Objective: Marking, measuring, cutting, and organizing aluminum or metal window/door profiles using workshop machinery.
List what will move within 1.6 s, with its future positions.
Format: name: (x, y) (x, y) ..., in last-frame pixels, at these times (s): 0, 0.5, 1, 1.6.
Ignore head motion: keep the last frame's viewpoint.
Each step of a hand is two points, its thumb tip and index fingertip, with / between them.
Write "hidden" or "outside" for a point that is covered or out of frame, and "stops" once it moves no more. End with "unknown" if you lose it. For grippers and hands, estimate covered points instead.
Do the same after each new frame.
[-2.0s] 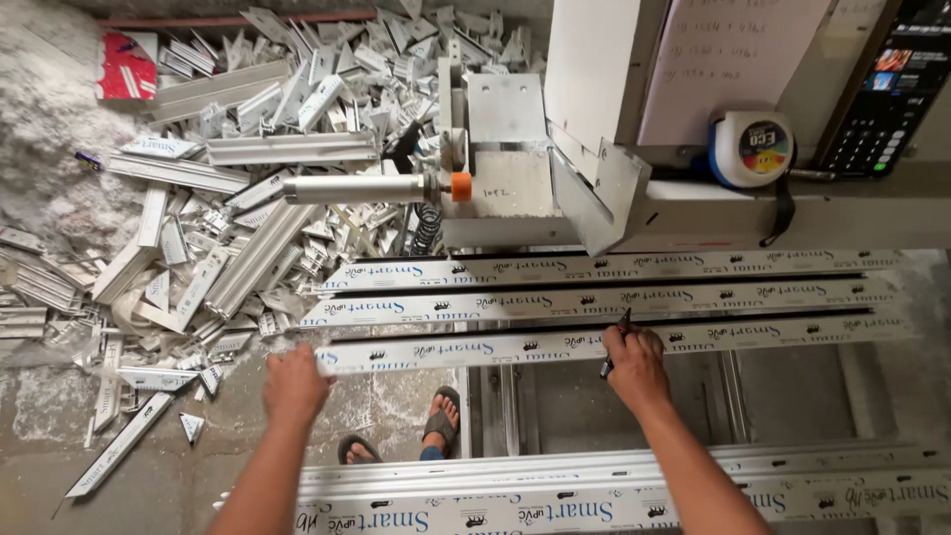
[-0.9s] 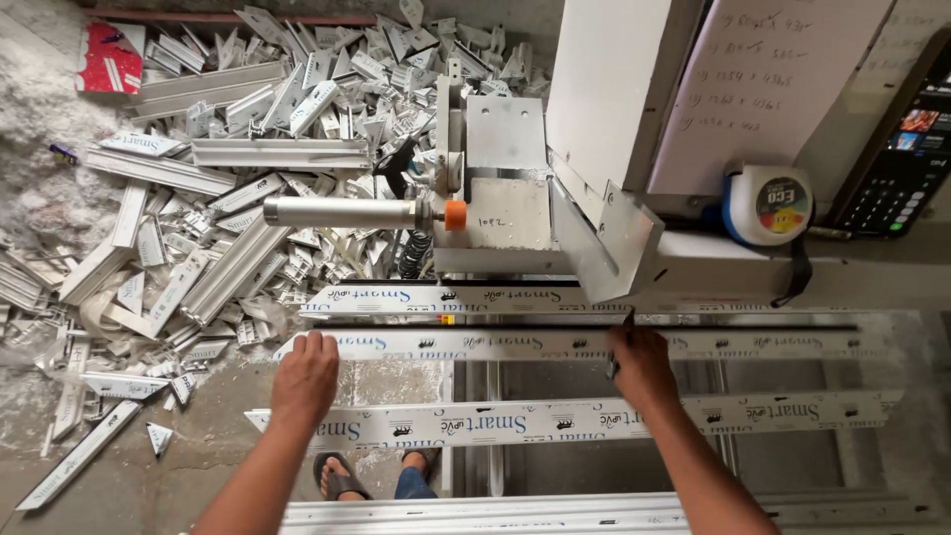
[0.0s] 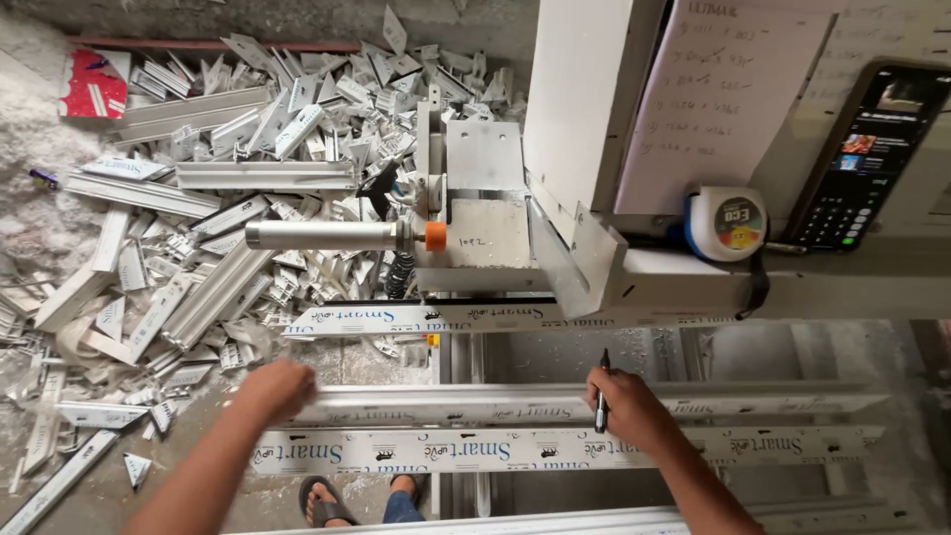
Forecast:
white mitred profile with printed film: (572, 404) (557, 389) stops
white mitred profile with printed film: (553, 317) (553, 317) (565, 311) (638, 332)
black marker: (602, 392) (603, 362) (607, 347) (663, 394)
left hand: (312, 392)/(306, 393) (361, 345)/(355, 299) (353, 329)/(354, 318) (459, 368)/(449, 336)
right hand: (596, 402)/(595, 397) (607, 351)/(605, 340) (614, 328)/(605, 304) (649, 382)/(667, 379)

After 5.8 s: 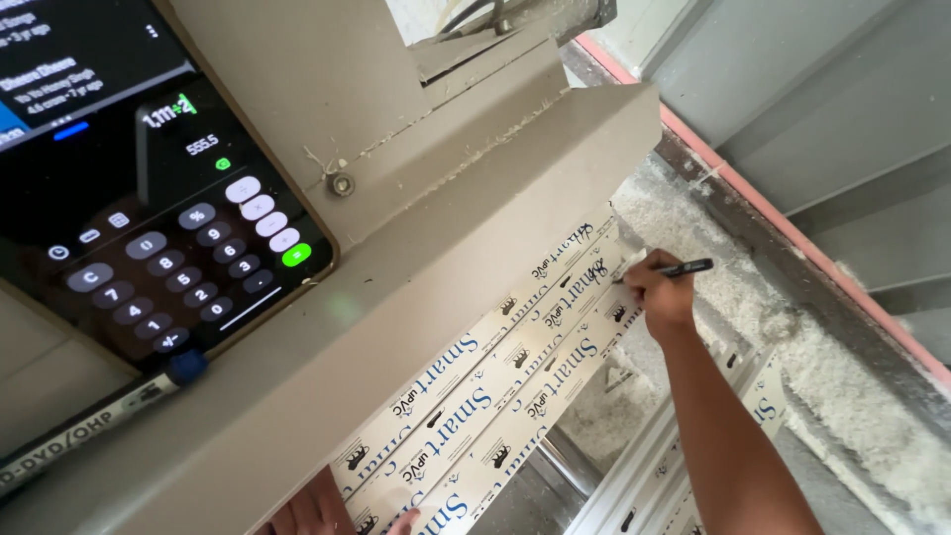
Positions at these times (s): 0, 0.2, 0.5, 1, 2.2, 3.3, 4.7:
black marker: (669, 270) (666, 297) (659, 312) (666, 312) outside outside outside
right hand: (632, 277)/(636, 277) (635, 309)/(635, 306) (623, 327)/(625, 318) (633, 328)/(634, 320) outside outside outside

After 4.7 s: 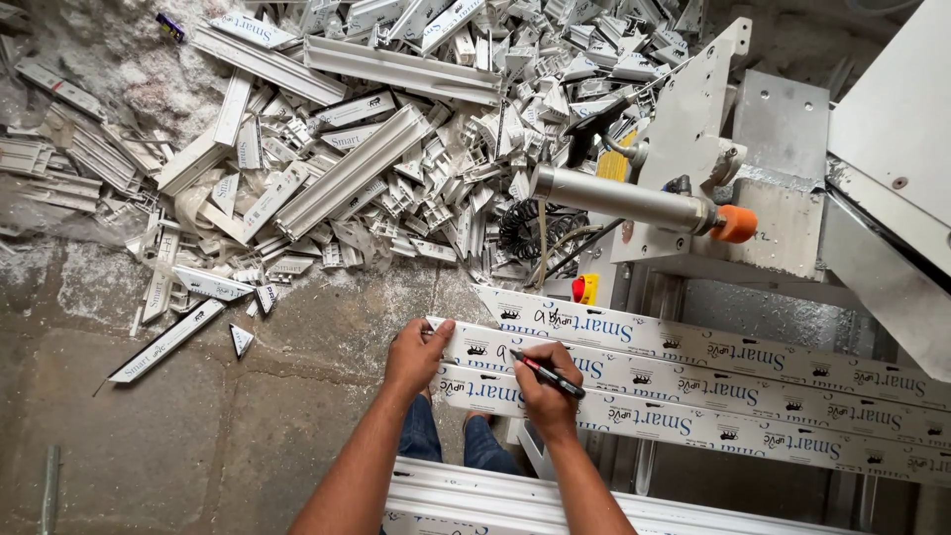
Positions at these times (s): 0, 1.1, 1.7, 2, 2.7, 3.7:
black marker: (548, 374) (554, 393) (542, 414) (550, 417) (563, 409) outside
left hand: (450, 322)/(436, 332) (447, 342)/(430, 352) (447, 344)/(432, 353) (447, 345)/(431, 354) (446, 342)/(424, 350) outside
right hand: (521, 366)/(528, 361) (523, 388)/(529, 387) (516, 403)/(523, 398) (524, 406)/(530, 403) (541, 404)/(544, 401) outside

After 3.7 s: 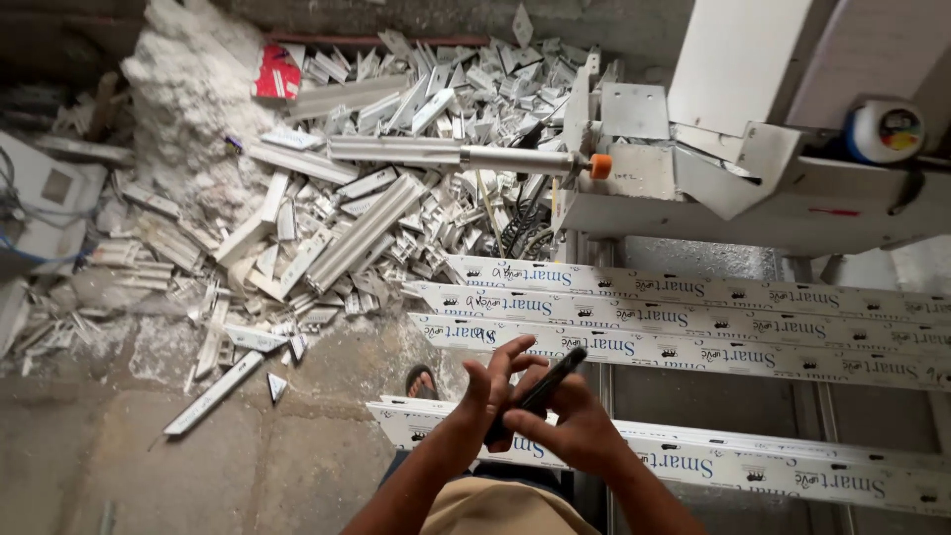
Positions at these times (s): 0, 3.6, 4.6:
black marker: (535, 395) (905, 151) hidden
left hand: (457, 357)/(526, 341) (540, 397)/(534, 379) (659, 332)/(646, 311)
right hand: (511, 418)/(515, 410) (893, 160)/(888, 153) outside

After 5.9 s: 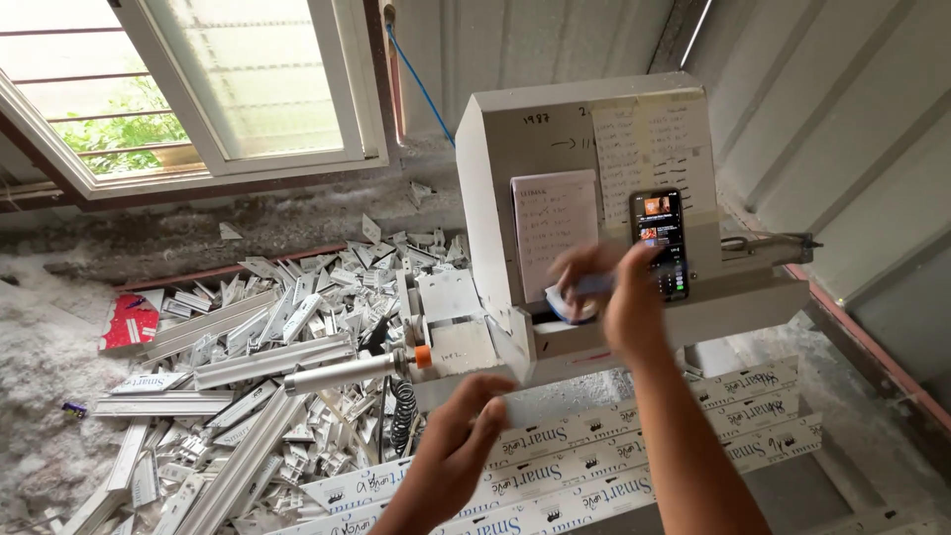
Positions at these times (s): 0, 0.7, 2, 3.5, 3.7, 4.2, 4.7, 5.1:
blue-capped marker pen: (597, 282) (587, 215) (551, 479) hidden (756, 301) (721, 260) (644, 303) (639, 305)
left hand: (502, 404)/(517, 401) (415, 475)/(418, 471) (414, 529)/(481, 436) outside/(487, 502) unknown
right hand: (634, 254)/(560, 283) (551, 207)/(557, 207) (505, 511)/(492, 519) (587, 503)/(589, 517) (741, 325)/(722, 334) (713, 272)/(702, 284) (668, 300)/(666, 289) (658, 364)/(678, 352)

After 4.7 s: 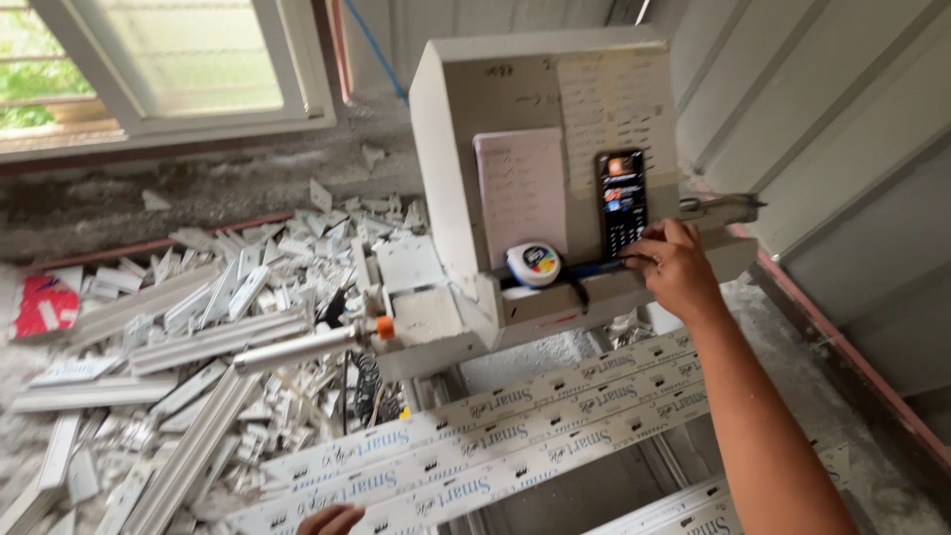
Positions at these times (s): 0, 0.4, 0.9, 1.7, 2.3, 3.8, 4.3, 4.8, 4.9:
white mitred profile with printed film: (535, 465) (535, 465) (542, 465) (530, 425) (528, 429) outside outside outside outside
stack of white printed profiles: (684, 517) (684, 517) (684, 517) (684, 517) (684, 517) (641, 506) (658, 508) (602, 513) (554, 528)
left hand: (348, 523)/(357, 510) outside outside (257, 504)/(262, 520) (265, 494)/(269, 515) outside unknown
right hand: (630, 263)/(628, 252) (618, 325)/(638, 313) (593, 433)/(586, 435) (591, 394)/(587, 405) (586, 391)/(586, 393) outside outside (599, 507)/outside (600, 518)/outside

